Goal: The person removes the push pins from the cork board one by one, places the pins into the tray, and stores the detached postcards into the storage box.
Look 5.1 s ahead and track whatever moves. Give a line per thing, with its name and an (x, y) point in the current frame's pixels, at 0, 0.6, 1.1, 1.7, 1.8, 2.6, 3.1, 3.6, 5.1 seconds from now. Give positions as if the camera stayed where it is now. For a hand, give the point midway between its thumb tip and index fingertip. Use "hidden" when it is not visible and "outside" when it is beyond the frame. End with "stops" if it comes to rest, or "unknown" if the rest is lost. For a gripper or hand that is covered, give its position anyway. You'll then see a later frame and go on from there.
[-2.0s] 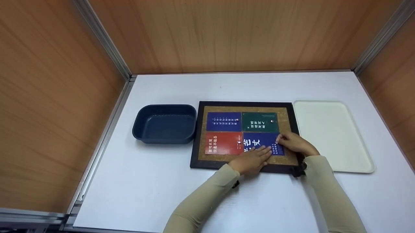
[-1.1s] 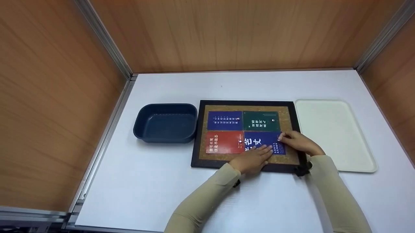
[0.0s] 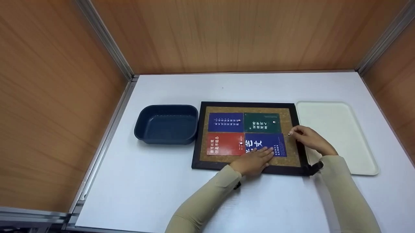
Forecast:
metal push pin: (289, 134) (296, 131) (306, 129) (316, 128) (318, 129) (325, 130) (329, 131) stops
right hand: (287, 134) (294, 130) (304, 129) (314, 127) (317, 128) (324, 129) (328, 131) stops

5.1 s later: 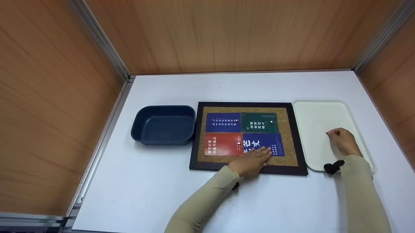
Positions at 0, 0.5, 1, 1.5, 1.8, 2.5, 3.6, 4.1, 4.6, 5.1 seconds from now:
right hand: (326, 132) (328, 132) (327, 133) (326, 128) (321, 125) (307, 124) (292, 130) (287, 132) (284, 133) (284, 132)

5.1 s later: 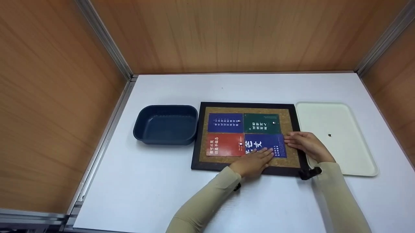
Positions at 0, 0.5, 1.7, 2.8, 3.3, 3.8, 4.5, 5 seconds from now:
right hand: (286, 134) (285, 134) (279, 141) stops

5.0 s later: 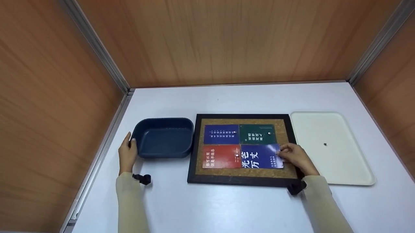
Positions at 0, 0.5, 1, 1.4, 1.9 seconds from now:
blue postcard with large white characters: (261, 156) (261, 156) (261, 156) (263, 156) (257, 145)
right hand: (275, 152) (275, 152) (276, 152) (277, 151) (272, 141)

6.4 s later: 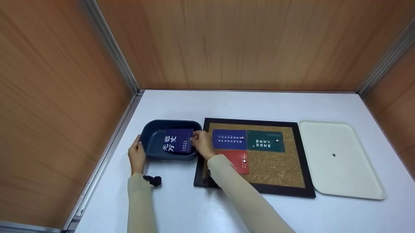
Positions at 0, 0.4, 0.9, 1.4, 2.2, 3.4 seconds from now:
right hand: (188, 136) (189, 136) (189, 136) (188, 137) (190, 135) (196, 131)

